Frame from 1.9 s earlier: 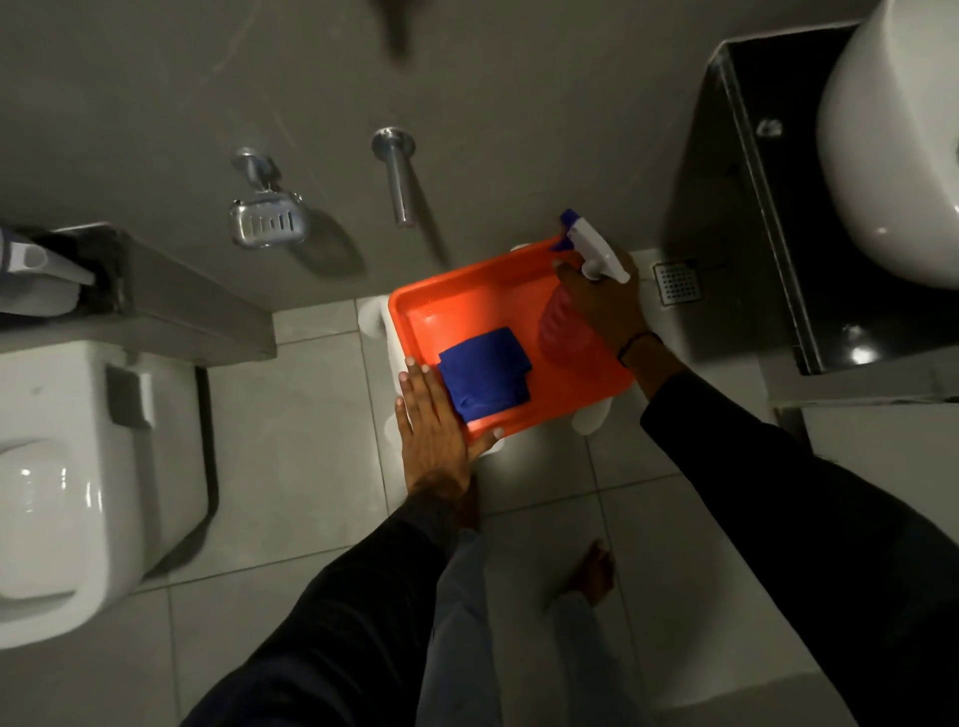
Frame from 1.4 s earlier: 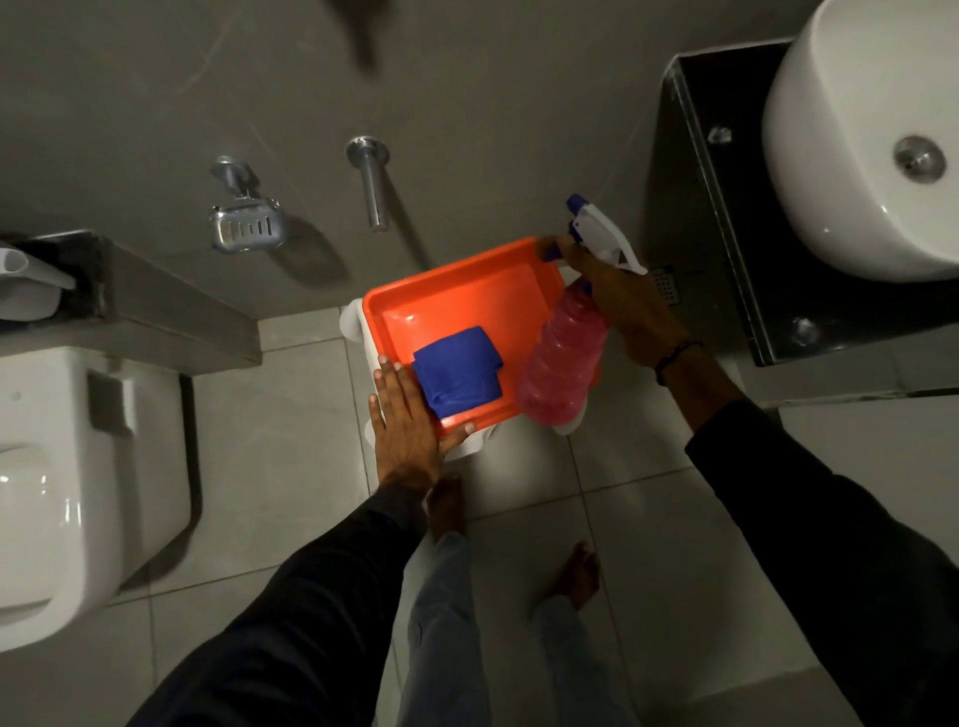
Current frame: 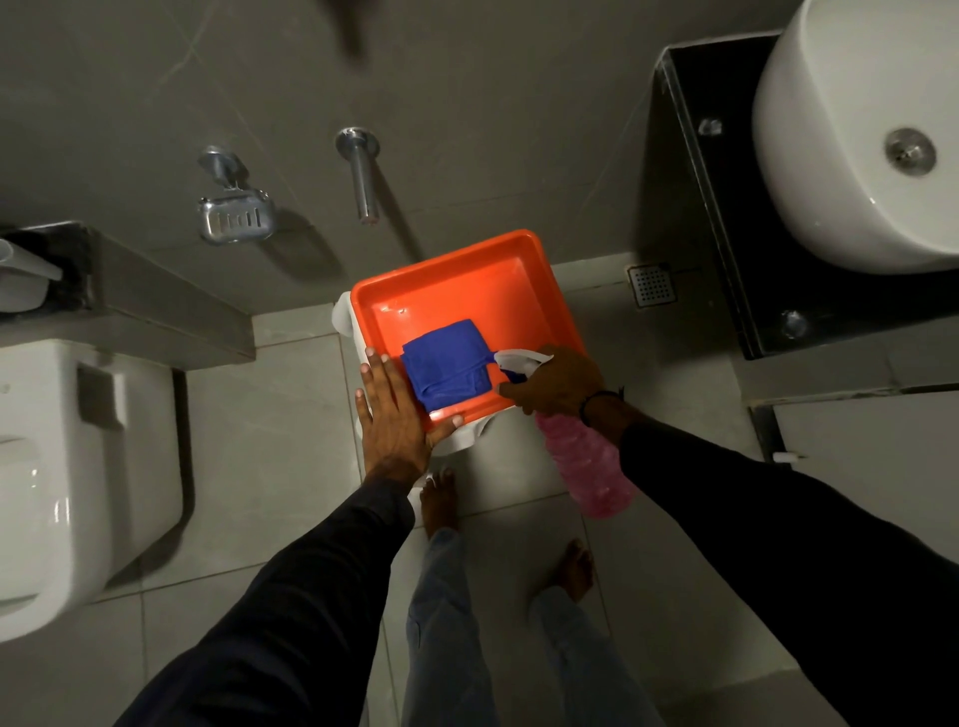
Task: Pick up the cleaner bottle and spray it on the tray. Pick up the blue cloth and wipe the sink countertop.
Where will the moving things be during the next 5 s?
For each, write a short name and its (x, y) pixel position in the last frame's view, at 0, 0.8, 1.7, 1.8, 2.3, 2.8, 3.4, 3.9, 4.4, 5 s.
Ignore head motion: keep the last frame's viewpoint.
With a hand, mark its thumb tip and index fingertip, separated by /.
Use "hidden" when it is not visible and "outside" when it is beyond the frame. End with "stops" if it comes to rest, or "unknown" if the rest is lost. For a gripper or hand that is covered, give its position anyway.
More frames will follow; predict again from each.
pink spray bottle: (577, 444) (536, 298) (535, 317) stops
folded blue cloth: (448, 364) (448, 364) (448, 364) (448, 364) (452, 368) (528, 401) (793, 354) (794, 328) (783, 337) (768, 321)
left hand: (464, 414)/(389, 361) (461, 412)/(390, 361) (430, 382)/(410, 330) (426, 378)/(417, 330) (427, 358)/(419, 341) (513, 404)/(495, 385) (795, 353)/(790, 339) (796, 320)/(769, 289) (803, 373)/(834, 306) (812, 341)/(788, 292)
right hand: (504, 388)/(526, 384) (533, 245)/(540, 241) (509, 371)/(526, 379) (484, 375)/(495, 385) (465, 365)/(479, 373) (563, 412)/(568, 413) (847, 368)/(838, 375) outside outside (944, 167)/outside

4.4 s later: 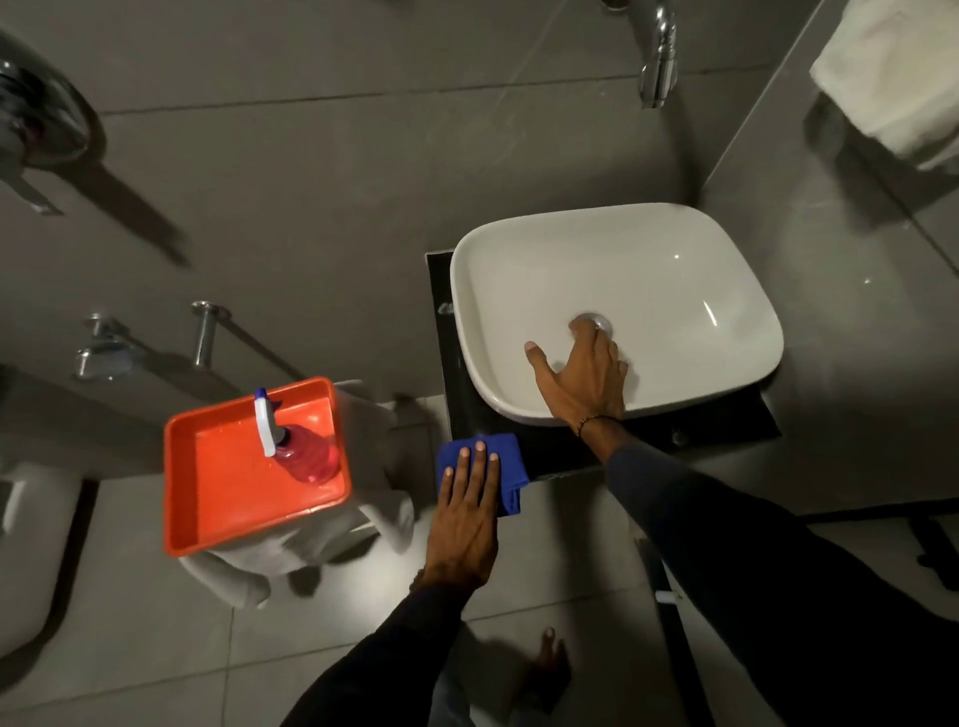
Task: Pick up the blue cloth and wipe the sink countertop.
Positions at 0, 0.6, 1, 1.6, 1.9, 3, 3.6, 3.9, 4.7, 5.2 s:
folded blue cloth: (482, 474) (467, 458) (460, 439) (442, 333) (436, 298) (440, 273) (446, 350) (461, 441) (472, 477) (469, 475)
left hand: (482, 506)/(487, 451) (476, 479)/(462, 438) (459, 457)/(449, 415) (442, 342)/(440, 310) (436, 303)/(437, 276) (440, 278)/(443, 254) (451, 365)/(449, 337) (466, 465)/(463, 423) (449, 490)/(451, 443) (427, 395)/(433, 348)
right hand: (532, 350)/(567, 332) (515, 353)/(558, 315) (484, 361)/(529, 314) (489, 356)/(533, 310) (491, 354)/(532, 311) (495, 356)/(532, 318) (493, 356)/(528, 319) (495, 353)/(529, 321) (493, 501)/(499, 474) (450, 510)/(462, 456)

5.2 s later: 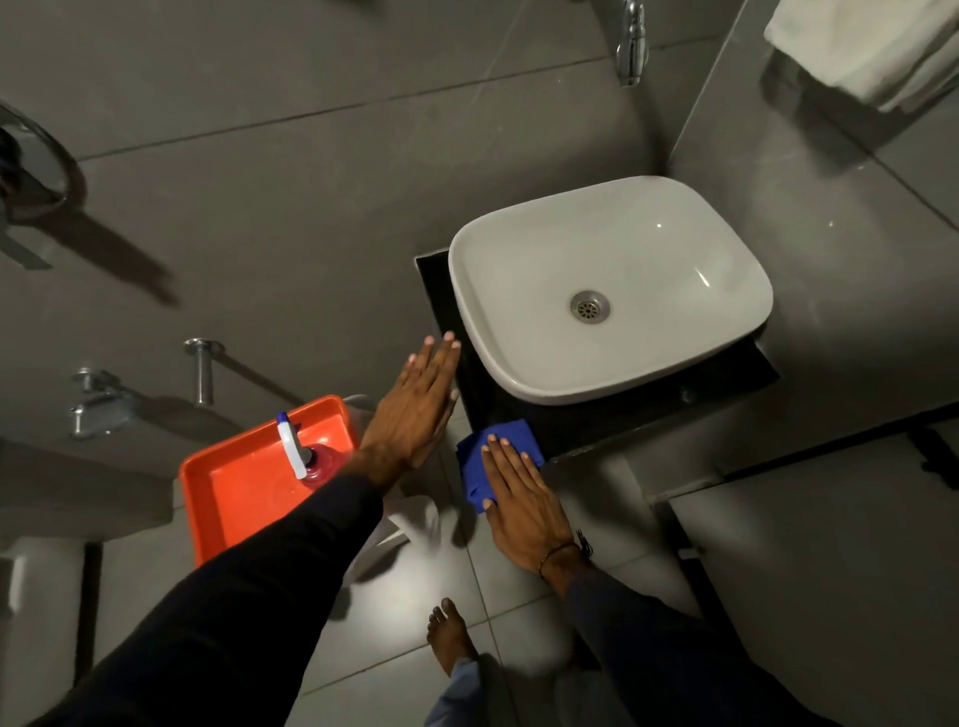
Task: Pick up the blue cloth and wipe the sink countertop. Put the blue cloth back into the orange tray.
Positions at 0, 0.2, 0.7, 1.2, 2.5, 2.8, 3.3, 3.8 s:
folded blue cloth: (501, 463) (506, 460) (627, 427) (768, 380) (594, 444) (591, 446) (555, 508) (378, 566)
left hand: (452, 391)/(449, 345) (495, 375)/(491, 325) (523, 380)/(498, 334) (520, 380)/(488, 335) (547, 450)/(516, 451) (573, 459)/(559, 473) (543, 519)/(547, 517) (355, 596)/(357, 596)
right hand: (488, 500)/(491, 447) (494, 500)/(496, 447) (620, 463)/(624, 410) (739, 404)/(763, 360) (603, 452)/(588, 428) (614, 426)/(611, 411) (571, 491)/(580, 495) (395, 550)/(405, 545)

